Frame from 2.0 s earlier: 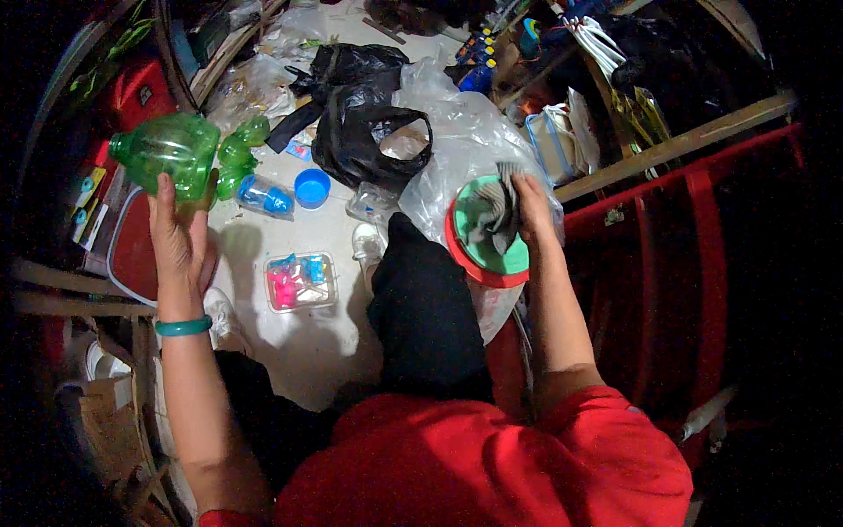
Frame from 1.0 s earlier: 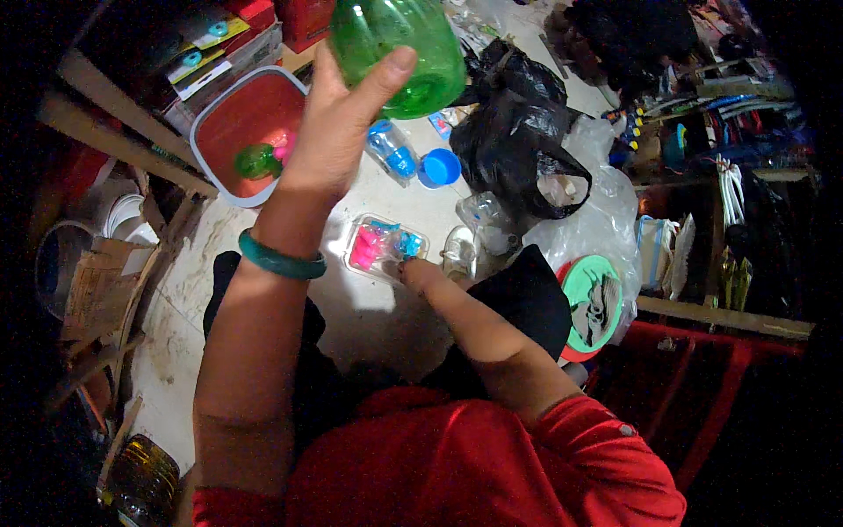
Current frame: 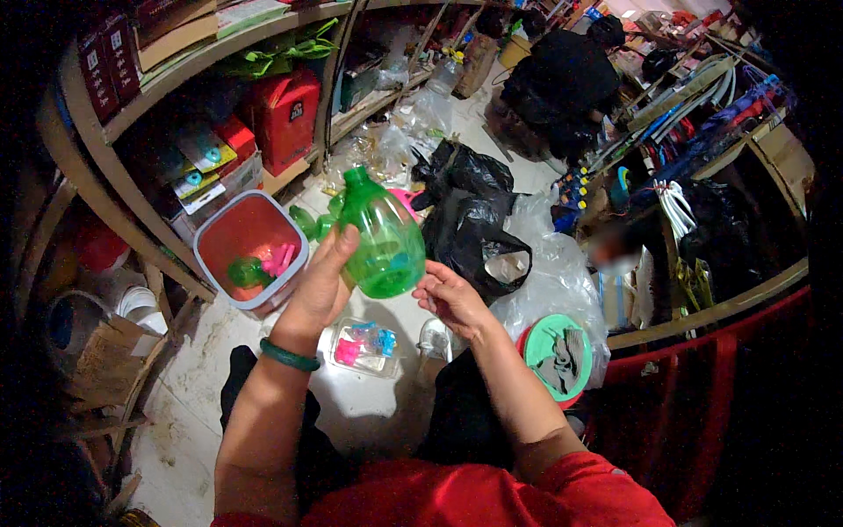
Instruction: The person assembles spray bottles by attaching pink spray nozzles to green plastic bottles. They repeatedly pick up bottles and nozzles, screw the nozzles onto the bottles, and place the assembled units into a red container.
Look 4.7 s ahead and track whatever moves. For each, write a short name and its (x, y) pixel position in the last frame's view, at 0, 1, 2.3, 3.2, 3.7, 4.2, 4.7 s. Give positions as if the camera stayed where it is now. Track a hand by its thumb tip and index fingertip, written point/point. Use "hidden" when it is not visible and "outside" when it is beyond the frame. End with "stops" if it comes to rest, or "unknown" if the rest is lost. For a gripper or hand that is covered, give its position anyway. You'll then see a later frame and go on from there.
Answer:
green plastic bottle: (379, 240) (404, 282) (392, 296) (405, 295) (402, 261) (405, 264) (404, 269)
pink spray nozzle: (403, 202) (412, 216) (508, 216) (503, 218) (452, 215) stops
left hand: (341, 225)/(367, 212) (384, 264)/(397, 246) (407, 303)/(387, 275) (418, 305)/(399, 275) (416, 278)/(393, 238) stops
right hand: (427, 286)/(417, 271) (413, 267)/(397, 258) (498, 222)/(491, 214) (493, 223)/(486, 215) (440, 234)/(436, 215) (436, 235)/(438, 214) (437, 238)/(430, 223)

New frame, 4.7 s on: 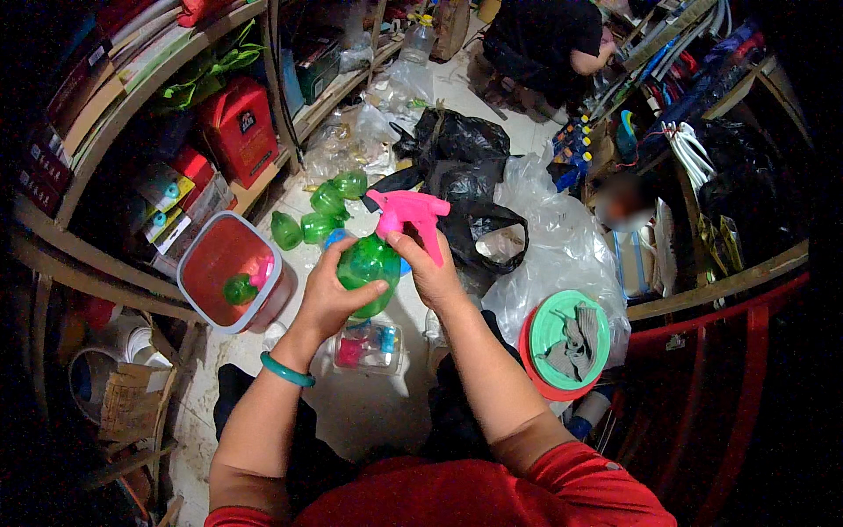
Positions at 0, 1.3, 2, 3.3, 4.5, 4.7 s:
pink spray nozzle: (407, 211) (400, 216) (396, 214) (387, 195) (399, 205) (400, 203)

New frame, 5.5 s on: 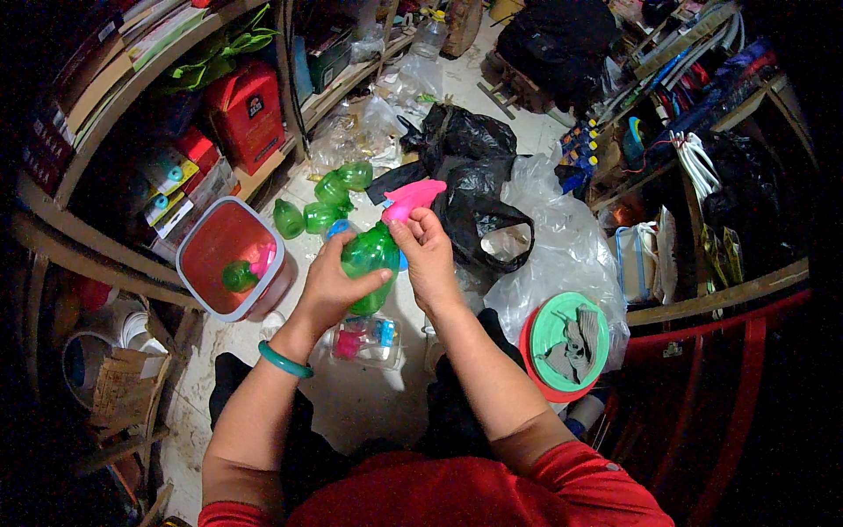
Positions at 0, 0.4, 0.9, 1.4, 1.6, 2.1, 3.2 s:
green plastic bottle: (369, 267) (381, 273) (371, 288) (363, 280) stops
pink spray nozzle: (412, 198) (409, 206) (381, 212) (385, 210) (385, 211) (385, 210) (393, 217)
left hand: (386, 275)/(357, 238) (386, 278)/(361, 236) (372, 257)/(365, 240) (371, 251)/(359, 232) (372, 250)/(362, 228) (369, 248)/(364, 231) (377, 257)/(364, 233)
right hand: (394, 223)/(397, 213) (380, 234)/(381, 223) (370, 242)/(366, 231) (374, 238)/(372, 233) (376, 239)/(378, 230) (377, 240)/(392, 232) (396, 226)/(394, 217)

